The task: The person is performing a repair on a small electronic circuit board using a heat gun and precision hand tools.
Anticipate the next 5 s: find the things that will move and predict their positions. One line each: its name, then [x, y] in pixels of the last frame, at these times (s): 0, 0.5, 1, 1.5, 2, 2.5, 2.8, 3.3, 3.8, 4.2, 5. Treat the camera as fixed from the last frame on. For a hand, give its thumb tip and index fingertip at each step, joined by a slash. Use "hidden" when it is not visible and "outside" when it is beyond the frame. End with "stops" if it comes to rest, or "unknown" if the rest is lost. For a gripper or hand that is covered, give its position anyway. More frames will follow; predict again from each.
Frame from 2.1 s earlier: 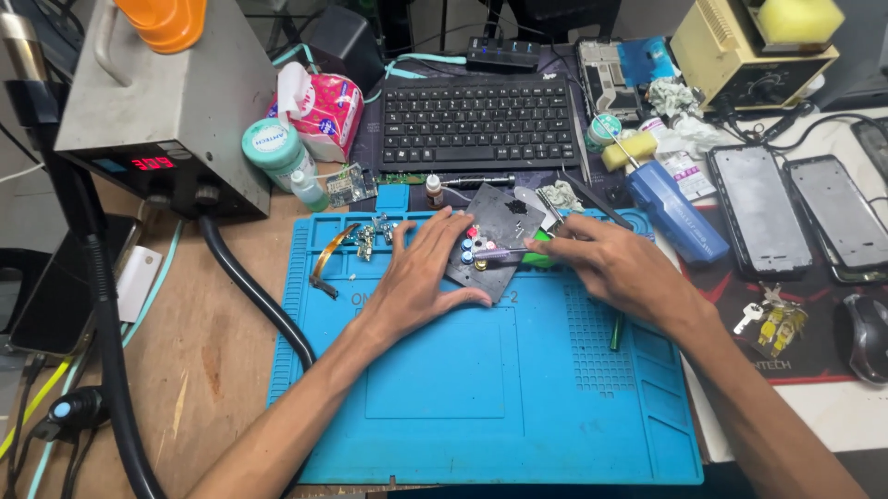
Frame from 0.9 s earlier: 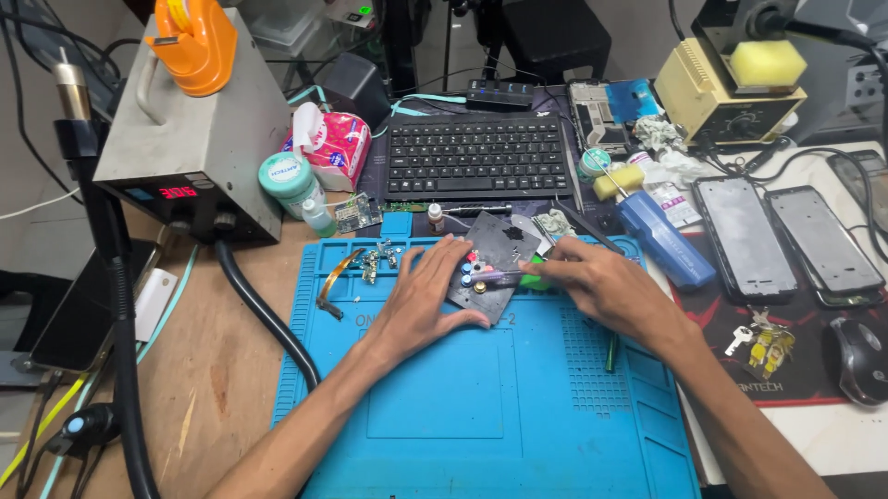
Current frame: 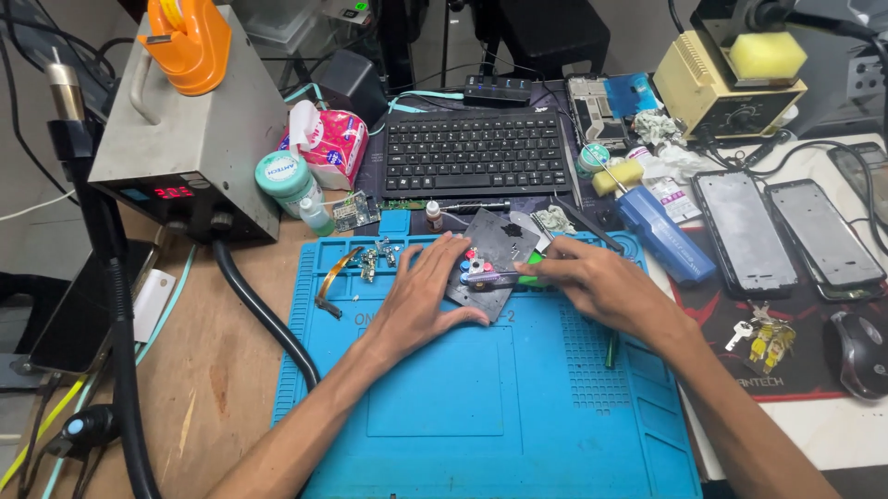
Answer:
purple toothbrush: [515, 274] [512, 273] [517, 280] [509, 274] [516, 274] [524, 269] [533, 251] [510, 271] [513, 273] [511, 273] [521, 278]
right hand: [552, 280]/[526, 280] [550, 277]/[526, 276] [552, 278]/[529, 281] [546, 278]/[521, 277] [556, 279]/[533, 282] [565, 276]/[543, 280] [569, 264]/[548, 263] [545, 279]/[522, 277] [550, 278]/[528, 280] [548, 280]/[526, 282] [557, 285]/[534, 283]

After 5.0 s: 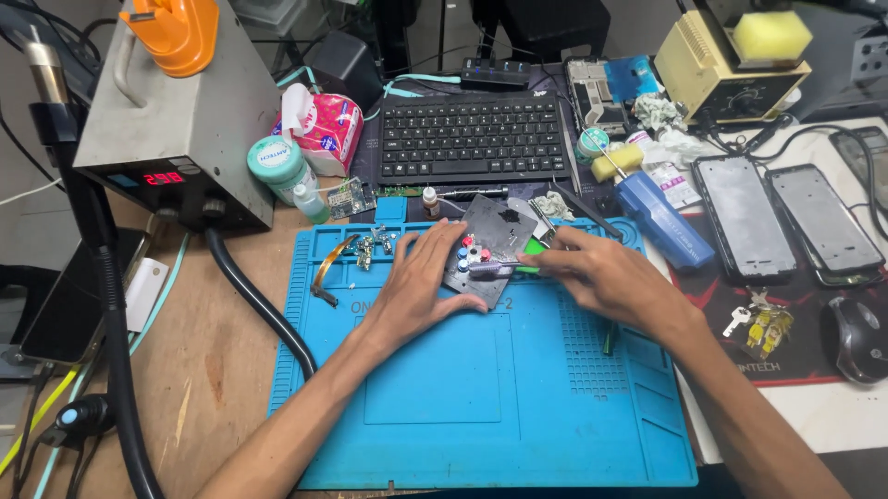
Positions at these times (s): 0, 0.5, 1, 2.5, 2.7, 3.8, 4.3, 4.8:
purple toothbrush: [519, 265] [503, 266] [509, 265] [519, 263] [520, 261] [539, 293] stops
black tweezers: [587, 211] [587, 211] [587, 211] [587, 211] [587, 211] [587, 204] [598, 203] [537, 269]
left hand: [487, 310]/[467, 227] [487, 309]/[468, 228] [487, 309]/[468, 228] [489, 309]/[467, 228] [490, 310]/[467, 228] [493, 304]/[484, 235] [485, 293]/[476, 230] [481, 290]/[474, 229]
right hand: [555, 272]/[532, 270] [540, 271]/[512, 267] [548, 271]/[521, 266] [557, 273]/[529, 270] [561, 273]/[535, 269] [586, 215]/[589, 200] [591, 209]/[598, 199] [536, 266]/[536, 263]

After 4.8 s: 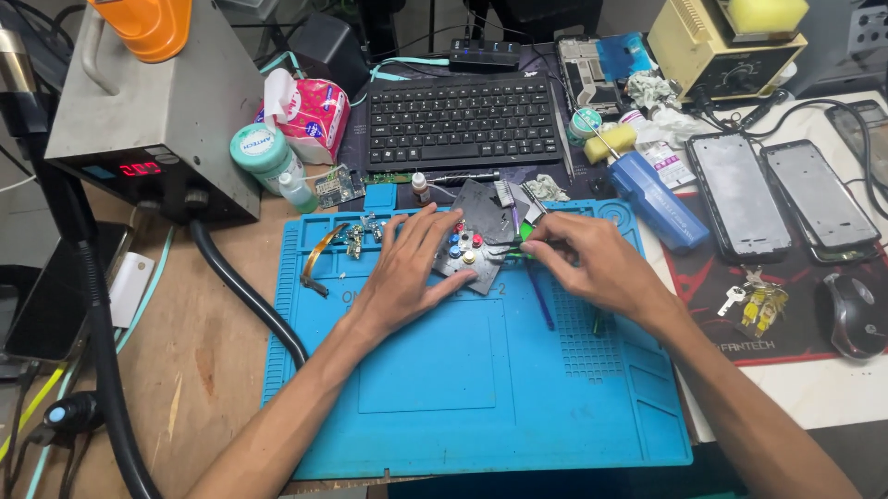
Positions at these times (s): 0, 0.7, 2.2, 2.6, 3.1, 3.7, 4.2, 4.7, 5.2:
black tweezers: [527, 251] [509, 252] [524, 238] [519, 230] [509, 231] [573, 191] hidden hidden hidden
right hand: [528, 249]/[528, 246] [508, 255]/[509, 258] [529, 238]/[526, 236] [524, 220]/[522, 228] [513, 216]/[513, 228] [573, 185]/[576, 187] [517, 223]/[521, 207] [467, 255]/[466, 221] [475, 249]/[471, 211]

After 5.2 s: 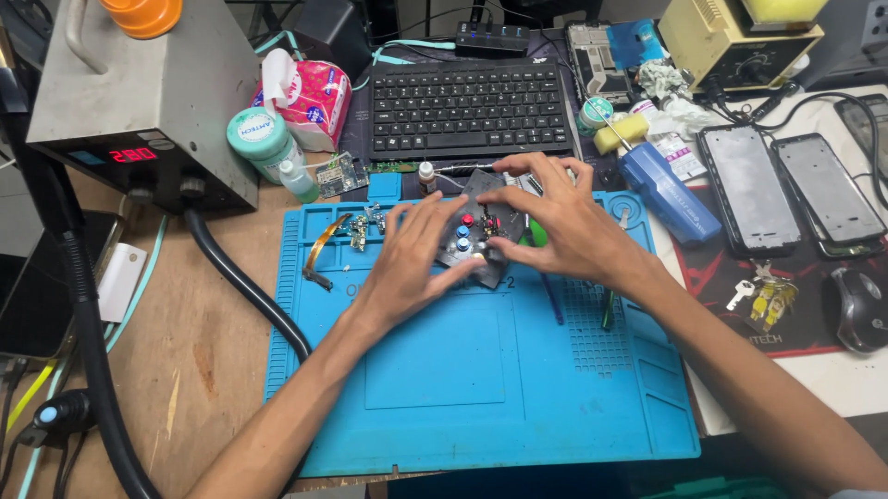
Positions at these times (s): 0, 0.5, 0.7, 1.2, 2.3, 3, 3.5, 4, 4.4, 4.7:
small circuit board: [480, 231] [516, 227] [548, 208] [576, 158] [532, 169] [556, 178] stops
white tissue: [680, 121] [680, 121] [680, 121] [679, 130] [632, 117] [576, 171] [554, 193] [541, 215] stops
left hand: [481, 261]/[469, 199] [509, 227]/[514, 186] [542, 206]/[551, 164] [565, 142]/[567, 131] [519, 162]/[514, 148] [542, 172]/[538, 158] [563, 183]/[563, 169] stops
right hand: [489, 243]/[485, 203] [521, 248]/[518, 214] [551, 233]/[555, 197] [687, 129]/[686, 118] [687, 124]/[679, 114] [623, 160]/[609, 168] [567, 197]/[564, 180] [566, 192]/[561, 195] [561, 199]/[557, 199] [560, 208]/[559, 205]

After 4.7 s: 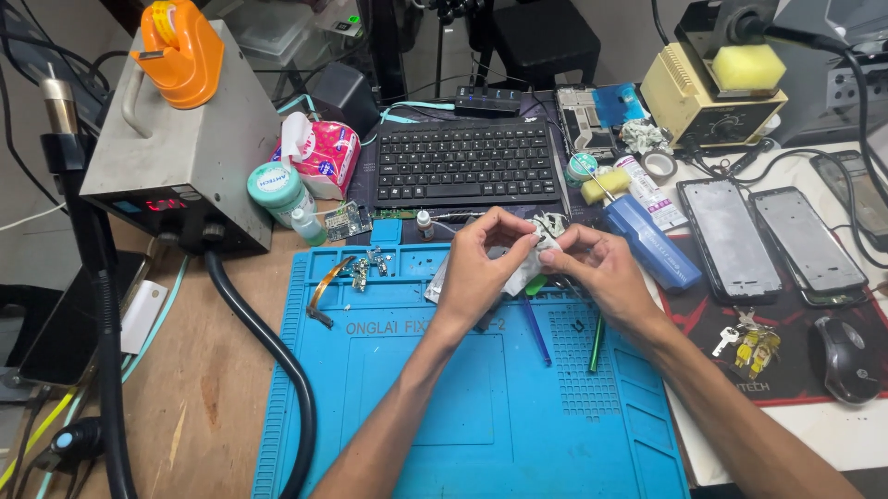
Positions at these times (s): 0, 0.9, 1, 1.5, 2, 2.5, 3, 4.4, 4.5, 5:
left hand: [539, 237]/[537, 228] [540, 241]/[539, 228] [536, 238]/[535, 227] [535, 239]/[535, 225] [536, 238]/[537, 226] [526, 237]/[531, 223] [531, 239]/[534, 225] [524, 229]/[519, 214] [529, 230]/[525, 214] [542, 235]/[539, 223]
right hand: [540, 258]/[541, 254] [542, 253]/[543, 250] [541, 253]/[540, 252] [537, 257]/[537, 255] [538, 257]/[537, 256] [540, 254]/[534, 260] [538, 255]/[534, 260] [569, 227]/[552, 242] [554, 243]/[549, 243] [542, 246]/[544, 250]

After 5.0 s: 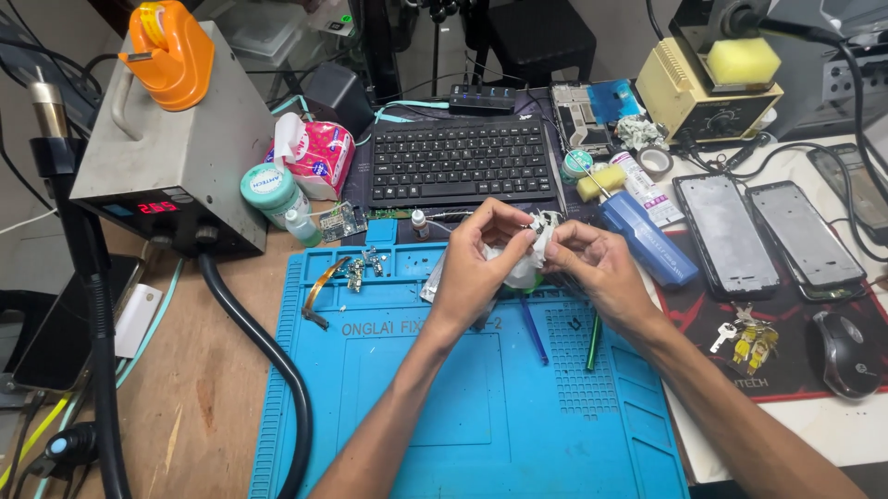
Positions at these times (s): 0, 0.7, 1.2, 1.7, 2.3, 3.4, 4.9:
small circuit board: [536, 229] [529, 227] [515, 223] [536, 233] [552, 256] [563, 267] [548, 251]
white tissue: [526, 261] [522, 264] [536, 245] [530, 271] stops
left hand: [535, 232]/[532, 220] [526, 230]/[528, 219] [503, 218]/[503, 205] [528, 225]/[525, 208] [545, 243]/[549, 224] [555, 253]/[557, 244] [535, 246]/[541, 217]
right hand: [536, 243]/[538, 247] [535, 253]/[535, 254] [546, 231]/[547, 237] [537, 255]/[555, 218] [544, 272]/[564, 238] [552, 282]/[574, 263] [543, 269]/[563, 241]

